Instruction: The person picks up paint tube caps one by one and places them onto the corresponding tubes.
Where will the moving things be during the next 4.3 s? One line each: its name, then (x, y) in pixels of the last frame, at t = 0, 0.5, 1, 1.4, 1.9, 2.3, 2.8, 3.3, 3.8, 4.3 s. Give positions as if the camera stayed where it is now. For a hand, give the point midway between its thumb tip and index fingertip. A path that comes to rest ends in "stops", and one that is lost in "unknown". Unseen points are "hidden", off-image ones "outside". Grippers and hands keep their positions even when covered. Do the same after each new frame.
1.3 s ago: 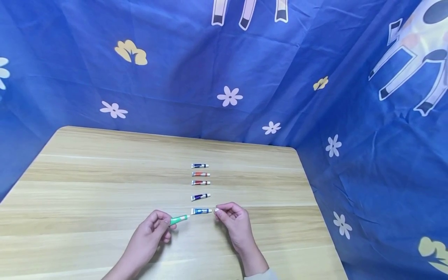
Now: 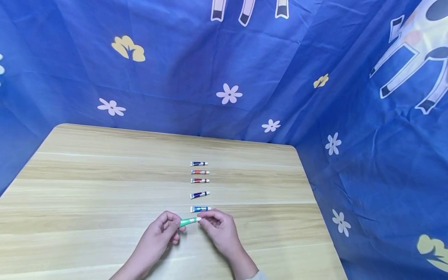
green paint tube: (188, 222) (190, 222) (192, 225) (191, 224) (190, 225) (192, 224) (194, 226) (193, 233) (192, 231) (197, 225)
small white tube cap: (199, 219) (200, 220) (202, 222) (202, 220) (202, 222) (204, 222) (204, 225) (203, 227) (202, 228) (208, 223)
left hand: (168, 223) (170, 225) (173, 226) (172, 226) (172, 225) (174, 225) (176, 230) (179, 239) (177, 235) (182, 231)
right hand: (185, 220) (186, 220) (189, 223) (190, 217) (191, 223) (190, 223) (191, 225) (190, 227) (190, 227) (198, 221)

